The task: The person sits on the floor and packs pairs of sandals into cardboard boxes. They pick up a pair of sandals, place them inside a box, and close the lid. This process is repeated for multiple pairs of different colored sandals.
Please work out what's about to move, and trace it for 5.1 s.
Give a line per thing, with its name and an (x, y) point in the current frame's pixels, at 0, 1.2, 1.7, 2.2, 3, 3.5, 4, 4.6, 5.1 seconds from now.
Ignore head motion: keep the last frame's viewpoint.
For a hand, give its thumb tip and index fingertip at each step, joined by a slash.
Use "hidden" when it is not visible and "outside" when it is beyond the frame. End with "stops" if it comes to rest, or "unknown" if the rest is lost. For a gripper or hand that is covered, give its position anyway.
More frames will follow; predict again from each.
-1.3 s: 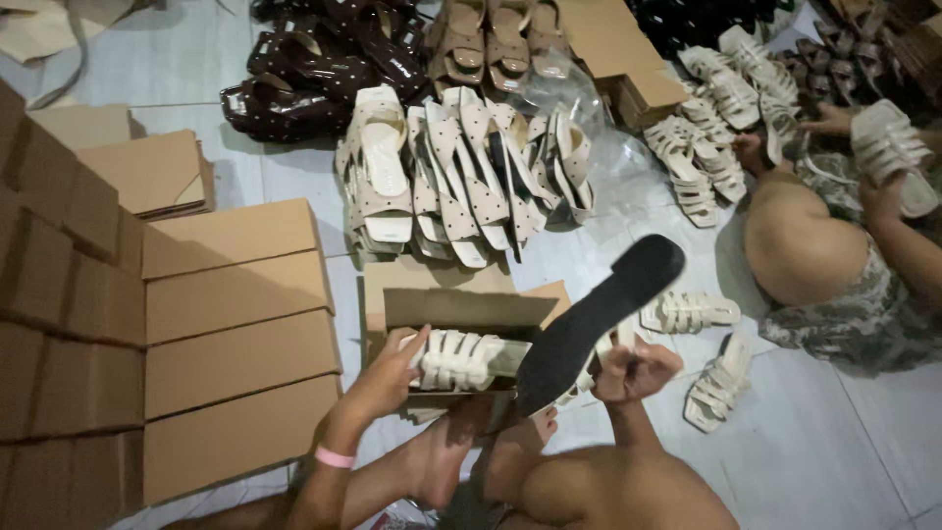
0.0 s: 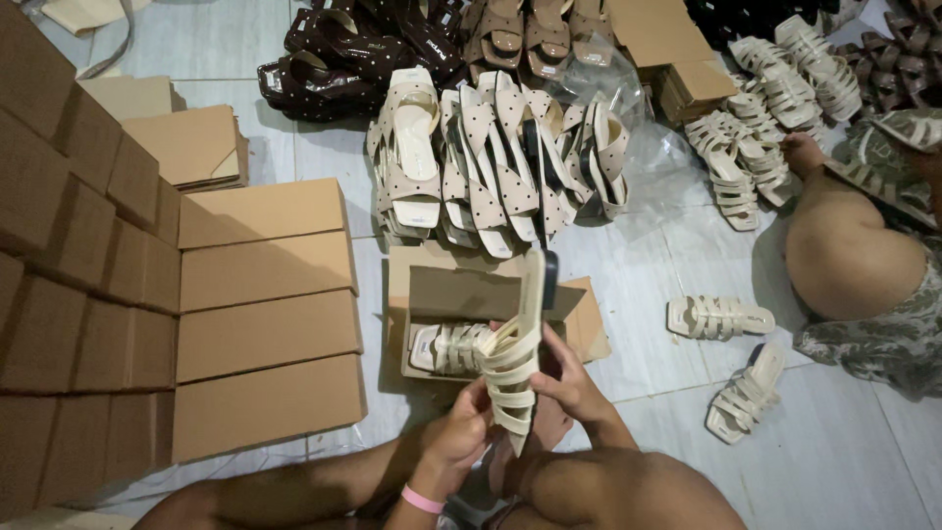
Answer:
cream strappy sandal with black sole: (518, 353) (489, 344) (483, 352) (485, 342) (493, 337) (489, 336) (485, 344) (478, 345) (478, 345)
cardboard shoe box with lid: (477, 324) (477, 324) (477, 324) (486, 329) (495, 330) (492, 328) (487, 339) (483, 338) (474, 345)
left hand: (508, 407)/(515, 370) (433, 362)/(438, 338) (436, 352)/(442, 339) (411, 356)/(421, 328) (427, 363)/(433, 333) (429, 355)/(437, 336) (443, 370)/(434, 329) (441, 360)/(422, 308) (437, 360)/(408, 307)
right hand: (535, 380)/(520, 318) (524, 369)/(518, 334) (522, 373)/(518, 341) (559, 362)/(551, 341) (563, 362)/(549, 328) (561, 354)/(549, 322) (541, 361)/(546, 324) (519, 349)/(536, 310) (456, 298)/(449, 248)

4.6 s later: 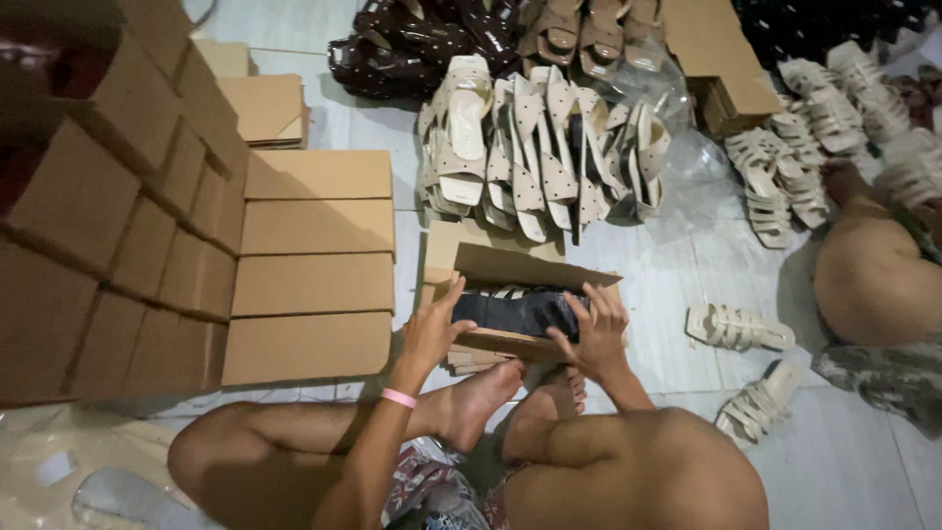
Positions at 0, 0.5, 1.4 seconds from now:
left hand: (473, 329)/(459, 278) (470, 328)/(448, 275) (472, 336)/(487, 307)
right hand: (548, 327)/(570, 291) (495, 271)/(495, 221) (530, 338)/(515, 299)

